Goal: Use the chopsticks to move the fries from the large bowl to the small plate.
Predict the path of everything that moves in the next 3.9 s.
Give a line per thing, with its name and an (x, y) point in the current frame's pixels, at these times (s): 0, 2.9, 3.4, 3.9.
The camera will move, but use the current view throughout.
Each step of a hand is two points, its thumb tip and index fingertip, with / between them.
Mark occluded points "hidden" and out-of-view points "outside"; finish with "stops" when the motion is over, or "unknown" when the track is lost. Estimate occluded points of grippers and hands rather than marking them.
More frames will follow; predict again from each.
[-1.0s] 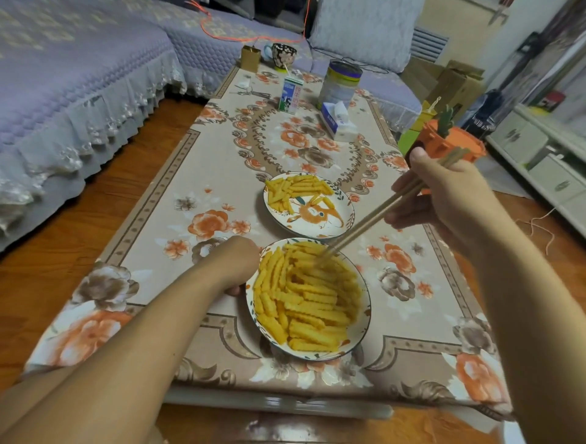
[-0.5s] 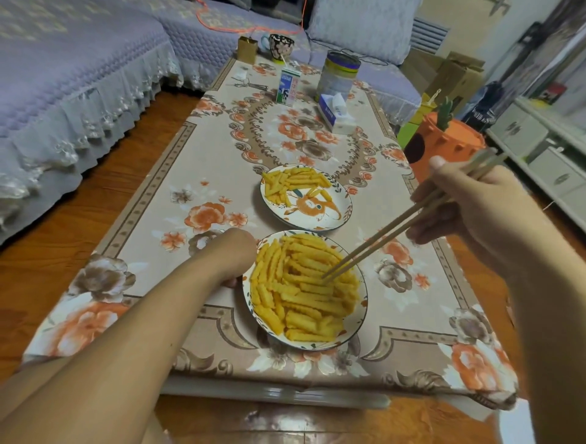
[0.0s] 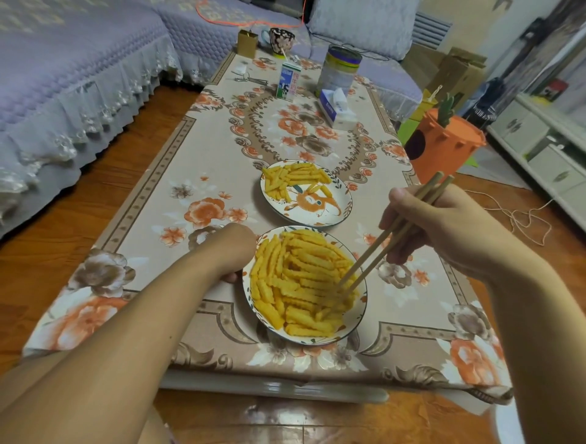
pair of wooden chopsticks: (392, 234) (371, 176) (365, 211) (380, 168)
left hand: (243, 253)/(253, 257) (254, 239)/(259, 246) (243, 253)/(254, 255) (246, 249)/(255, 254)
right hand: (390, 193)/(383, 229) (395, 141)/(377, 166) (392, 161)/(364, 200) (401, 131)/(380, 155)

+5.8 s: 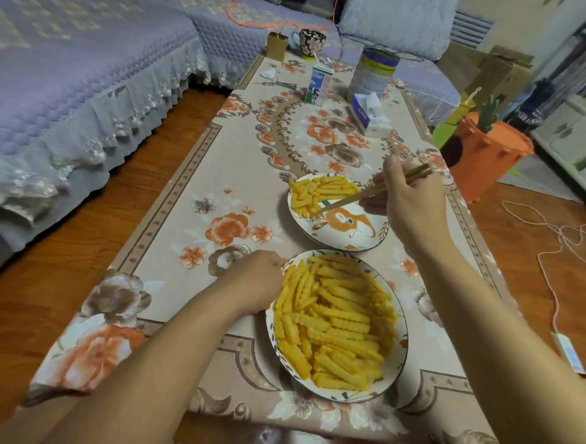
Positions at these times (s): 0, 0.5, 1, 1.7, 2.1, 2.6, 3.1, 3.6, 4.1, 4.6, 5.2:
pair of wooden chopsticks: (374, 191) (416, 183) (437, 216) (436, 224) (540, 313) (399, 221) (390, 246) (402, 197) (419, 212) (527, 269) (385, 196)
yellow crinkle fry: hidden hidden (344, 240) (344, 240) (344, 240) (340, 240) (307, 310) hidden hidden hidden hidden
yellow crinkle fry: hidden hidden hidden hidden hidden hidden hidden (336, 211) (348, 227) (381, 311) hidden
left hand: (272, 268)/(285, 278) (270, 267)/(286, 280) (286, 268)/(286, 299) (281, 281)/(278, 265) (281, 286)/(273, 264) (282, 288)/(276, 267) (243, 277)/(269, 272) (252, 279)/(280, 283) (252, 278)/(278, 284) (257, 279)/(278, 283) (277, 285)/(275, 272)
right hand: (390, 157)/(372, 181) (443, 146)/(414, 175) (474, 171)/(436, 206) (466, 184)/(437, 215) outside/(546, 300) (420, 187)/(399, 213) (409, 183)/(384, 230) (431, 162)/(404, 187) (459, 171)/(427, 202) (567, 215)/(529, 248) (405, 159)/(384, 195)

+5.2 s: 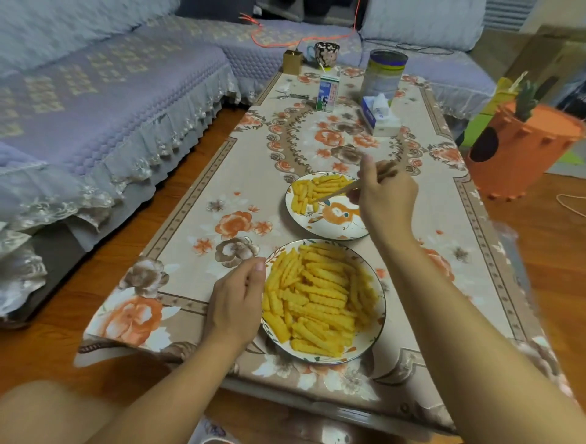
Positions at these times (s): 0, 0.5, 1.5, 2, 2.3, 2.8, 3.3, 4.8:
pair of wooden chopsticks: (353, 186) (463, 213) (352, 183) (413, 193) (463, 250) (468, 226) (336, 184) (427, 192)
short yellow fry: hidden hidden hidden (335, 232) (376, 318) hidden hidden hidden
left hand: (257, 263)/(266, 257) (258, 264)/(267, 260) (260, 257)/(266, 270) (260, 259)/(266, 270) (262, 262)/(265, 271) (261, 260)/(267, 269) (263, 261)/(268, 254) (262, 263)/(267, 254)
right hand: (368, 151)/(352, 184) (503, 169)/(466, 203) (364, 145)/(348, 185) (439, 149)/(413, 184) (486, 181)/(463, 232) (493, 165)/(464, 208) (345, 150)/(333, 186) (448, 150)/(423, 179)

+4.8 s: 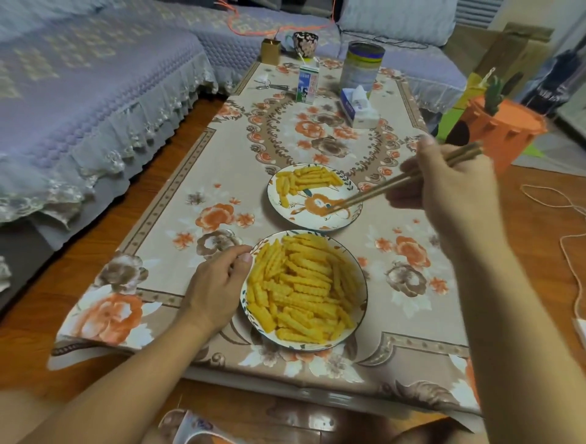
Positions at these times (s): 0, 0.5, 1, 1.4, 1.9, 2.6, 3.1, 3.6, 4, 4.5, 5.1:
pair of wooden chopsticks: (405, 180) (333, 182) (438, 229) (448, 196) (332, 162) (386, 206) (372, 164) (401, 169) (431, 208) (363, 172) (381, 169)
long yellow fry: hidden hidden hidden hidden hidden (312, 185) (312, 185) (309, 210) (315, 265) stops
short yellow fry: (285, 201) (291, 211) (341, 285) hidden hidden hidden hidden hidden hidden hidden hidden
yellow crinkle fry: hidden hidden hidden hidden hidden hidden hidden hidden (312, 186) (313, 185) (313, 204)
right hand: (424, 140)/(401, 168) (345, 141)/(332, 177) (462, 173)/(438, 213) (473, 154)/(443, 181) (341, 128)/(326, 160) (397, 147)/(384, 188) (390, 129)/(372, 153) (440, 116)/(408, 152) (458, 154)/(433, 188) (390, 140)/(370, 160) (409, 127)/(385, 157)

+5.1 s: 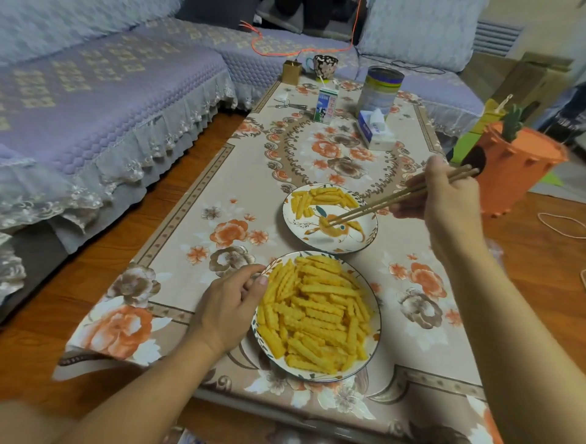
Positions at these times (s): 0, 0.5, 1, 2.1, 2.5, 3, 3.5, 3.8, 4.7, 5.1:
pair of wooden chopsticks: (401, 197) (379, 233) (408, 196) (396, 190) (356, 192) (373, 202) (452, 264) (476, 244) (398, 209) (440, 246)
yellow crinkle fry: (329, 227) (289, 288) (289, 288) (289, 288) (289, 288) (289, 288) hidden hidden hidden hidden
left hand: (262, 274)/(265, 266) (259, 273)/(265, 266) (258, 271)/(267, 266) (259, 272)/(267, 266) (260, 270)/(266, 265) (262, 273)/(267, 270) (265, 271)/(272, 276) (269, 264)/(267, 286) (248, 260)/(251, 260) (249, 261)/(250, 261)
right hand: (433, 158)/(407, 186) (406, 178)/(377, 218) (432, 159)/(412, 181) (425, 150)/(398, 174) (373, 159)/(357, 182) (393, 166)/(375, 192) (490, 220)/(455, 249) (520, 209)/(485, 231) (426, 180)/(396, 201) (466, 188)/(446, 224)

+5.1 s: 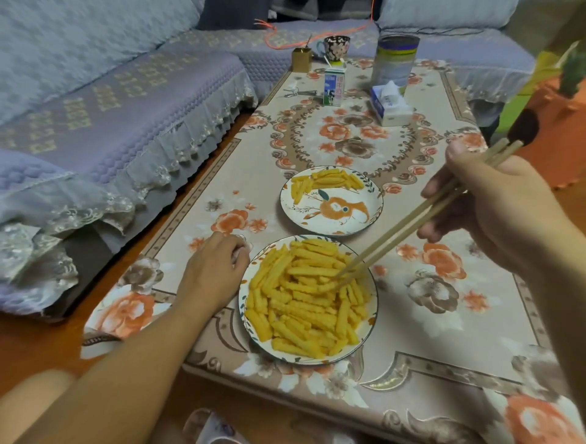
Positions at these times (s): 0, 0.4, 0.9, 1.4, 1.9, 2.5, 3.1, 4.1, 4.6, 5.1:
pair of wooden chopsticks: (425, 214) (429, 230) (388, 178) (364, 170) (419, 219) (350, 175) (390, 209) (345, 172) (366, 212) (367, 242)
right hand: (450, 143)/(430, 187) (443, 163)/(431, 206) (412, 146)/(387, 167) (390, 134)/(367, 162) (440, 156)/(416, 200) (364, 140)/(350, 166) (426, 146)/(397, 190) (358, 143)/(344, 163) (397, 148)/(371, 194) (383, 187)/(369, 226)

